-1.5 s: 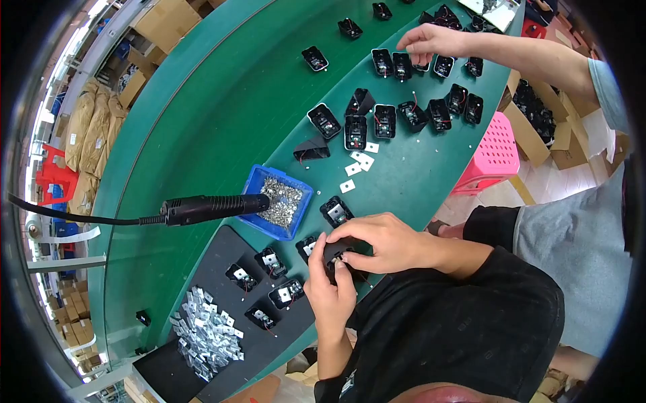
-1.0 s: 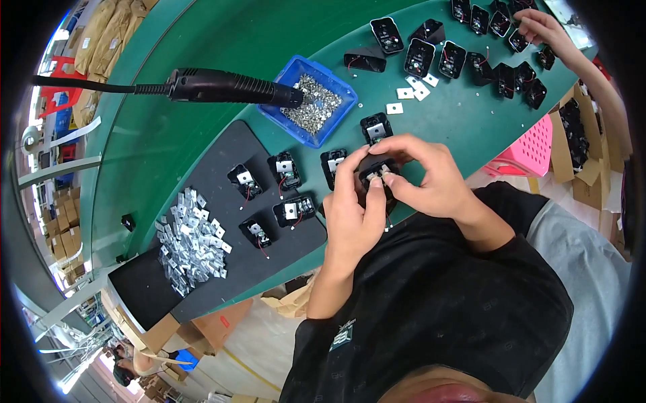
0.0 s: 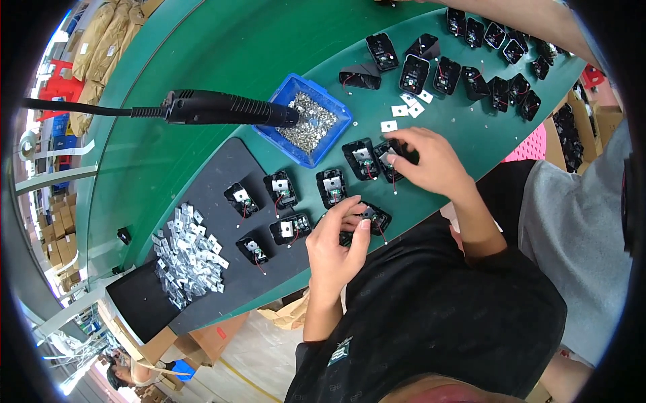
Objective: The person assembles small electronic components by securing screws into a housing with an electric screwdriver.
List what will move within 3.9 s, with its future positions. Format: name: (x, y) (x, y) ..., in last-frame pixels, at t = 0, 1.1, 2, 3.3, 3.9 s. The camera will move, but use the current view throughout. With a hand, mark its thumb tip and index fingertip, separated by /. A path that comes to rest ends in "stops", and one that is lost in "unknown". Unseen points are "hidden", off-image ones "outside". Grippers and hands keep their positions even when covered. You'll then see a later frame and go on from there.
black plastic housing: (414, 74) (339, 217) (361, 198) (386, 201) (420, 148)
small metal plate: (400, 111) (399, 110) (357, 207) hidden (415, 145)
left hand: (364, 220)/(355, 197) (348, 219)/(332, 181) (363, 217)/(334, 175) (391, 216)/(357, 163) (378, 226)/(374, 193)
right hand: (396, 157)/(391, 136) (400, 132)/(397, 120) (376, 206)/(370, 201) (391, 195)/(383, 175) (426, 138)/(423, 128)

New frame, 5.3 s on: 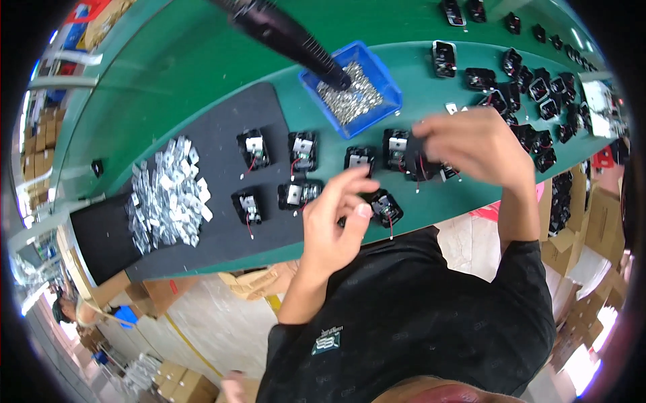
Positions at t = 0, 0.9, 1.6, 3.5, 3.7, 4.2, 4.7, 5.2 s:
black plastic housing: (422, 156) (368, 204) (446, 183) (477, 160) stops
black plastic housing: (444, 58) (444, 58) (444, 58) (456, 51) (481, 49) (489, 57) (496, 65) (496, 65)
black plastic housing: (480, 79) (480, 79) (480, 79) (480, 79) (480, 79) (482, 79) (437, 146) (379, 231)
small metal plate: hidden (364, 207) hidden (476, 156) stops
left hand: (368, 205)/(361, 168) (366, 222)/(364, 175) (411, 231)/(412, 175) (379, 240)/(382, 210) (377, 238)/(378, 209) (375, 235)/(378, 206) (374, 234)/(378, 184) (358, 229)/(371, 190)
right hand: (439, 155)/(438, 146) (398, 220)/(387, 212) (440, 191)/(441, 164) (468, 47)/(469, 37) (493, 47)/(496, 39) (488, 74)/(489, 59) (448, 192)/(436, 178) (460, 117)/(451, 101)

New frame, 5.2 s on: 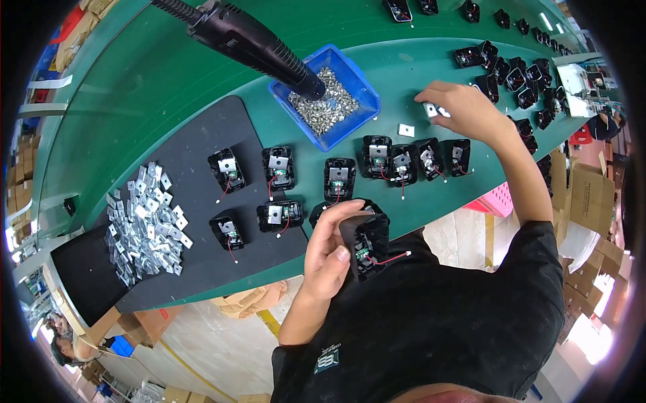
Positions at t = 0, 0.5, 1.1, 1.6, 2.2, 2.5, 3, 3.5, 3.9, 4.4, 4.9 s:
black electric screwdriver: (257, 46) (257, 46) (257, 46) (257, 46) (257, 46) (257, 46) (257, 46) (257, 46) (257, 46) (257, 46) (336, 19)
black plastic housing: (365, 245) (358, 224) (351, 220) (338, 218) (296, 238) (293, 223) (275, 211) (296, 211) (333, 208) (286, 230) (227, 216)
black plastic housing: (398, 9) (398, 9) (398, 9) (398, 9) (386, 7) (383, 16) (381, 3) (556, 134) (525, 143) (541, 118) hidden
small metal plate: (430, 109) (430, 172) (345, 221) (336, 218) hidden hidden hidden hidden (342, 202) (288, 229) (214, 216)
left hand: (344, 247)/(352, 203) (346, 250)/(339, 189) (354, 247)/(335, 189) (338, 235)/(343, 182) (304, 236)/(297, 212) (305, 220)/(298, 194) (284, 204)/(281, 172) (310, 208)/(311, 180) (347, 204)/(343, 172) (296, 229)/(278, 200) (223, 219)/(206, 195)
right hand: (435, 116)/(425, 100) (427, 174)/(426, 159) (353, 224)/(360, 200) (416, 55)/(417, 45) (393, 2)/outside (388, 11)/(387, 7) (392, 7)/(391, 5) (555, 136)/(557, 139) (535, 133)/(537, 137) (417, 90)/(409, 55) (315, 72)/(316, 42)

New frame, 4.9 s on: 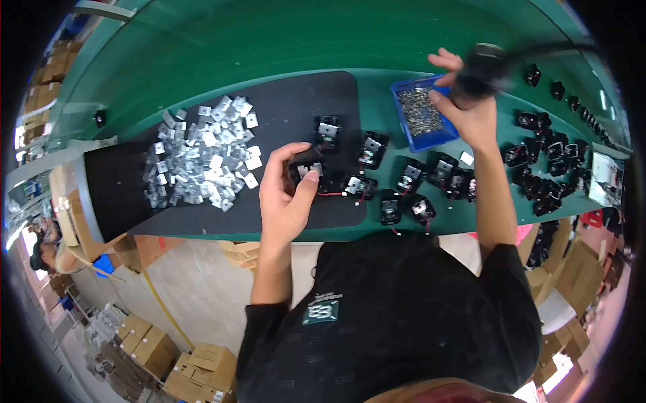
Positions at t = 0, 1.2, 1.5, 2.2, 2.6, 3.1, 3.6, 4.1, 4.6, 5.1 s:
black electric screwdriver: (476, 79) (486, 110) (519, 128) (542, 168) (546, 183) (550, 186) (552, 192) (539, 217) (535, 219) (528, 219)
black plastic housing: (308, 173) (385, 178) (394, 176) (413, 175) (415, 196) (415, 202) (411, 204) (411, 201) (420, 194) (421, 207)
small metal plate: (309, 170) (381, 177) (389, 173) hidden hidden hidden hidden (422, 186) (417, 186) (421, 198)
left hand: (315, 176)/(307, 150) (401, 173)/(398, 169) (408, 168)/(409, 166) (432, 157)/(435, 150) (425, 160)/(437, 163) (416, 160)/(433, 169) (423, 160)/(434, 175) (420, 171)/(434, 152) (418, 161)/(426, 168) (426, 172)/(435, 169)
right hand: (433, 95)/(440, 71) (450, 101)/(468, 76) (494, 116)/(509, 85) (555, 171)/(562, 122) (564, 196)/(576, 141) (555, 198)/(568, 142) (546, 208)/(567, 142) (535, 241)/(566, 179) (520, 239)/(547, 191) (511, 233)/(539, 200)

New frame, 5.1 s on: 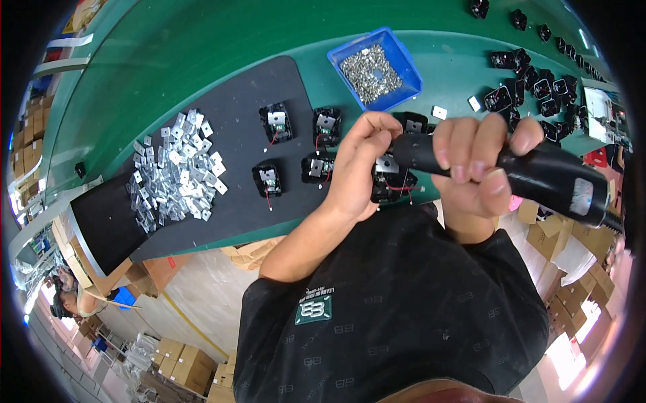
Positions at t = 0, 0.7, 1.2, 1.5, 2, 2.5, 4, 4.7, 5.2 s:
black electric screwdriver: (501, 165) (509, 191) (506, 191) (506, 186) (502, 188) (490, 187) (518, 199) (515, 208) (514, 203)
black plastic housing: (389, 173) (382, 164) (382, 167) (382, 166) (379, 166) (377, 170) (373, 183) (377, 189) (375, 192)
small metal plate: (387, 163) (377, 156) (379, 159) (378, 159) (374, 158) (374, 162) hidden hidden (374, 187)
left hand: (385, 134)/(396, 128) (373, 129)/(388, 129) (375, 129)/(389, 131) (374, 129)/(388, 130) (371, 128)/(387, 130) (377, 131)/(390, 133) (396, 176)/(401, 168) (395, 188)/(403, 180) (374, 162)/(397, 158)
right hand: (490, 189)/(523, 138) (496, 223)/(554, 119) (503, 229)/(551, 123) (506, 227)/(547, 120) (501, 226)/(545, 128) (476, 218)/(525, 126) (542, 244)/(590, 161) (499, 262)/(553, 189) (504, 249)/(562, 168)

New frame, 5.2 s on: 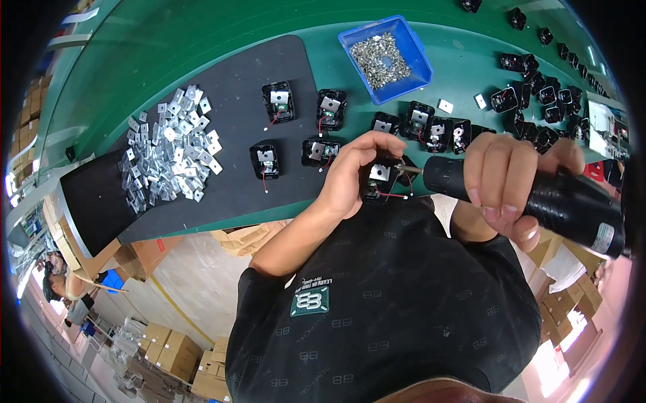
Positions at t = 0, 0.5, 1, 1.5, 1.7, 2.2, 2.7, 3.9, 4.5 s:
black electric screwdriver: (525, 195) (511, 190) (501, 188) (495, 187) (486, 180) (568, 198) (553, 180) (540, 167) (539, 184)
black plastic housing: (380, 178) (381, 170) (380, 171) (367, 167) (356, 161) outside outside stops
small metal plate: (380, 172) (380, 164) (379, 166) (362, 160) (337, 123) (274, 42) outside stops
left hand: (377, 149)/(400, 147) (379, 147)/(398, 139) (379, 147)/(398, 143) (373, 134)/(392, 133) (376, 125)/(385, 121) outside (381, 70)/(380, 65) (385, 118)/(395, 123) (383, 112)/(393, 134)
right hand: (512, 242)/(572, 164) (484, 228)/(543, 164) (462, 211)/(507, 166) (449, 205)/(500, 176) (470, 203)/(518, 157) (578, 245)/(617, 200) (555, 190)/(588, 149) (561, 228)/(607, 173) (530, 233)/(592, 195)

